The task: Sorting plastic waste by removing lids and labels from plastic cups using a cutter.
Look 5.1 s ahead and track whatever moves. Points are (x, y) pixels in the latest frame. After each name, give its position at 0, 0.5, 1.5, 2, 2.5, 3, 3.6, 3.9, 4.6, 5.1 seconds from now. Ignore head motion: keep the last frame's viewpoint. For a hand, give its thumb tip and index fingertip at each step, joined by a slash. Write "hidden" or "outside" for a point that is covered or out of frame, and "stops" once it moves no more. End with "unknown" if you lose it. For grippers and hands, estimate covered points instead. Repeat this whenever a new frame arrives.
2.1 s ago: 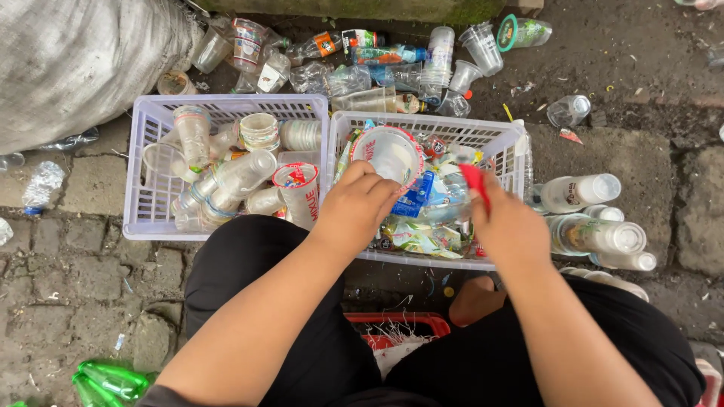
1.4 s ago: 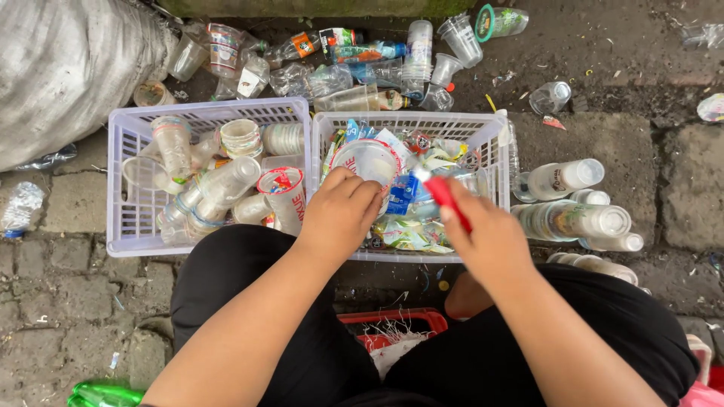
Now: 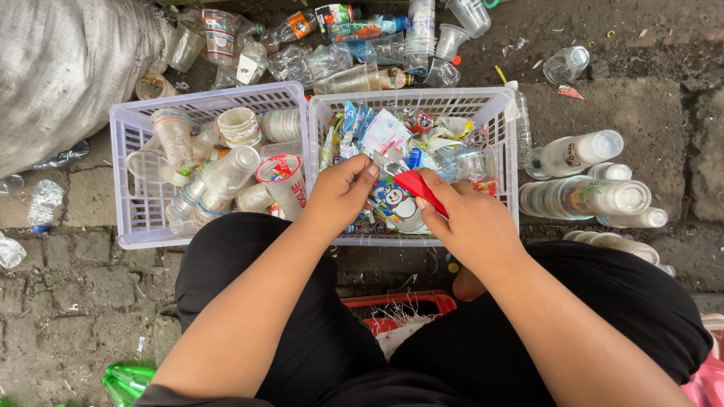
red-handled cutter: (412, 183) (426, 162) (411, 193) (447, 164) (418, 167) (431, 168) (436, 159) (436, 151) (436, 166) (418, 190)
clear red-rimmed cup with blue snowman print: (391, 198) (397, 204) (370, 185) (374, 180) (385, 187) (393, 211) (392, 166) (381, 158) (373, 158) (358, 152)
left hand: (370, 167)/(374, 187) (375, 176)/(373, 192) (370, 179)/(361, 195) (386, 190)/(368, 205) (394, 203)/(374, 213) (405, 206)/(378, 213) (394, 190)/(397, 186) (390, 182)/(390, 179) (381, 177)/(383, 176) (372, 181)/(376, 177)
right hand: (422, 205)/(421, 172) (434, 183)/(434, 156) (424, 212)/(419, 181) (422, 188)/(430, 164) (408, 183)/(419, 183) (414, 184)/(415, 178) (418, 174)/(432, 179) (436, 162)/(438, 170) (437, 184)/(452, 170) (422, 206)/(435, 189)

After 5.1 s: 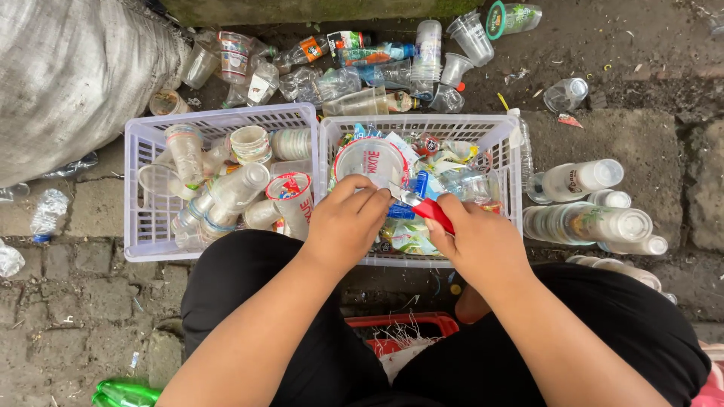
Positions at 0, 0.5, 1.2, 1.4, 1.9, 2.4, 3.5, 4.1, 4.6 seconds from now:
red-handled cutter: (427, 209) (459, 176) (461, 163) (470, 178) (439, 193) (447, 170) (504, 149) (443, 158) (418, 183)
clear red-rimmed cup with blue snowman print: (371, 172) (375, 172) (413, 200) (397, 175) (400, 185) (405, 164) (452, 157) (406, 174) (383, 189)
left hand: (383, 200)/(388, 196) (385, 201)/(387, 198) (410, 232)/(416, 231) (399, 208)/(402, 209) (395, 214)/(394, 208) (361, 209)/(360, 190) (333, 241)/(326, 238) (369, 207)/(349, 188) (404, 202)/(394, 216)
right hand: (431, 225)/(442, 209) (457, 190)/(473, 188) (458, 175)/(471, 177) (456, 195)/(469, 172) (421, 203)/(421, 196) (440, 185)/(448, 181) (486, 160)/(483, 167) (436, 171)/(439, 174) (408, 196)/(411, 194)

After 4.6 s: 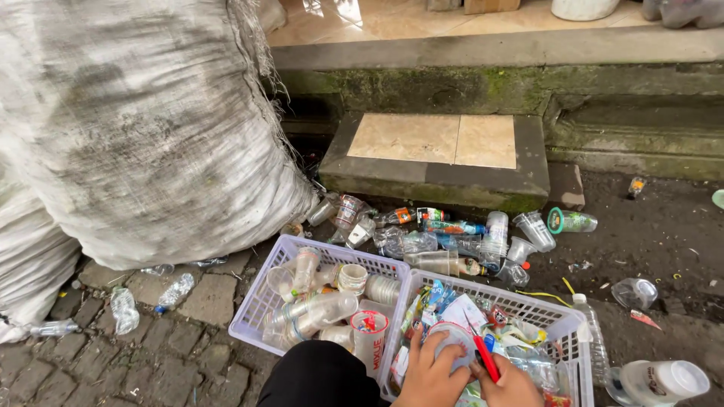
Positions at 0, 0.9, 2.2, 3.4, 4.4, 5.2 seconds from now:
red-handled cutter: (484, 354) (519, 392) (498, 402) (512, 382) (515, 372) outside
clear red-rimmed cup with blue snowman print: (450, 348) (458, 348) (466, 359) (479, 383) (486, 392) (455, 360)
left hand: (468, 362)/(458, 374) (467, 367)/(458, 370) (458, 368)/(453, 374) (457, 371)/(457, 382) (458, 377)/(458, 389) (458, 379)/(456, 384)
right hand: (473, 363)/(477, 364) (520, 401)/(529, 396) outside (511, 396)/(534, 398) (515, 390)/(533, 395) outside

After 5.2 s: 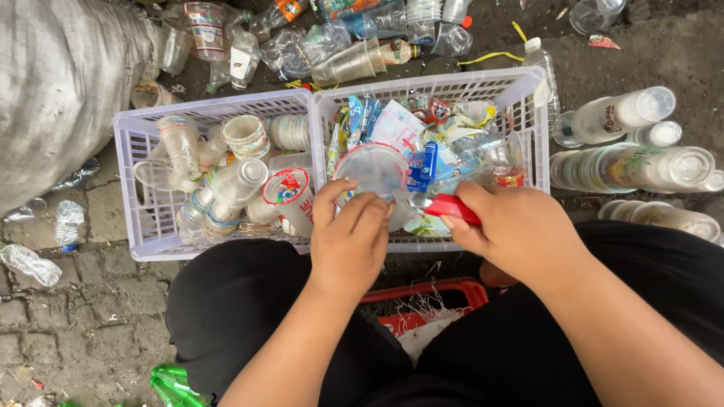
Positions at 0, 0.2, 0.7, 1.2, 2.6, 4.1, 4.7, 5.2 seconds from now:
red-handled cutter: (445, 207) (433, 186) (449, 203) (485, 143) (433, 195) (451, 213) (503, 156) (521, 168)
clear red-rimmed cup with blue snowman print: (376, 183) (379, 187) (388, 188) (394, 182) (413, 227) (367, 200) (410, 194) (416, 197)
left hand: (385, 205)/(384, 209) (381, 200)/(382, 207) (390, 206)/(390, 211) (400, 208)/(398, 212) (363, 195)/(380, 197) (373, 225)/(381, 225) (444, 245)/(441, 238) (455, 266)/(435, 243)
right hand: (446, 223)/(471, 205) (444, 185)/(465, 183) (453, 215)/(466, 194) (447, 171)/(461, 156) (438, 205)/(445, 189) (452, 230)/(465, 207) (466, 184)/(470, 161) (473, 195)/(471, 200)

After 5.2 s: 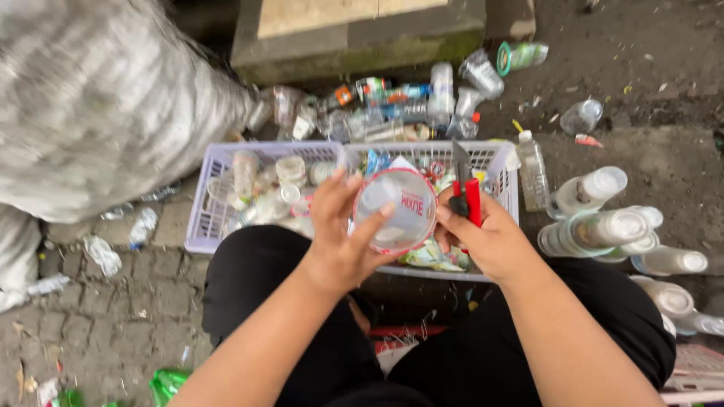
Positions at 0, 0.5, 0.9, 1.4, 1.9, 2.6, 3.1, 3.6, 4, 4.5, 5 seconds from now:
red-handled cutter: (469, 197) (465, 224) (450, 230) (435, 235) (448, 237) (446, 241) (447, 245) (433, 170) (497, 201) (718, 293) (661, 284)
clear red-rimmed cup with blue snowman print: (396, 210) (374, 199) (366, 201) (366, 203) (363, 210) (377, 219) (377, 228) (372, 189) (421, 207) (658, 292) (625, 287)
left hand: (409, 245)/(389, 209) (399, 240)/(346, 156) (386, 246)/(359, 162) (391, 232)/(363, 165) (378, 237)/(357, 176) (386, 247)/(372, 180) (382, 255)/(377, 193) (347, 201)/(345, 151) (366, 258)/(362, 164) (359, 209)/(344, 159) (354, 224)/(350, 183)
right hand: (437, 213)/(435, 218) (435, 238)/(458, 241) (445, 237)/(466, 248) (426, 246)/(454, 235) (437, 245)/(462, 233) (439, 251)/(457, 241) (438, 249)/(461, 248) (439, 181)/(418, 195) (462, 220)/(467, 199) (662, 295)/(702, 317) (626, 300)/(660, 303)

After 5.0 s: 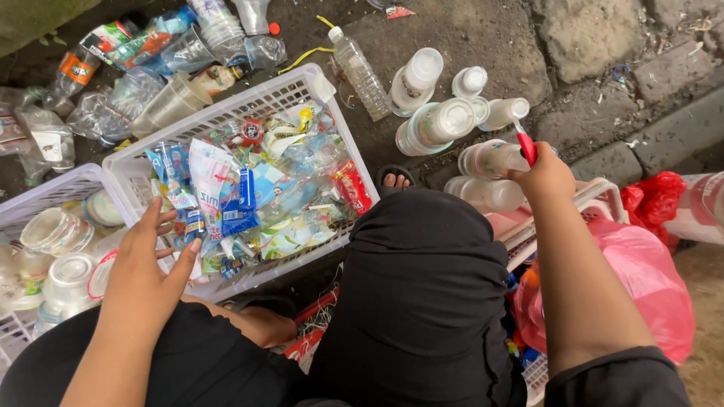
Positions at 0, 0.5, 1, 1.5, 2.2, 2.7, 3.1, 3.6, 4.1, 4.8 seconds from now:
red-handled cutter: (526, 145) (532, 156) hidden hidden (280, 195) (287, 169) (284, 173) (277, 176) (272, 185) (281, 184)
clear red-rimmed cup with colorful print: (107, 275) (107, 275) (107, 275) (107, 275) (35, 271) (3, 285) (176, 243) (211, 239) (219, 242) (215, 248)
left hand: (194, 248)/(159, 198) (173, 232)/(166, 235) (22, 253)/outside (159, 262)/(128, 240) (102, 279)/(12, 248) (99, 241)/(54, 259) (203, 254)/(194, 293) (224, 261)/(151, 228) (242, 260)/(169, 225) (234, 265)/(162, 235)
right hand: (503, 172)/(529, 162) (517, 186)/(544, 176) unknown

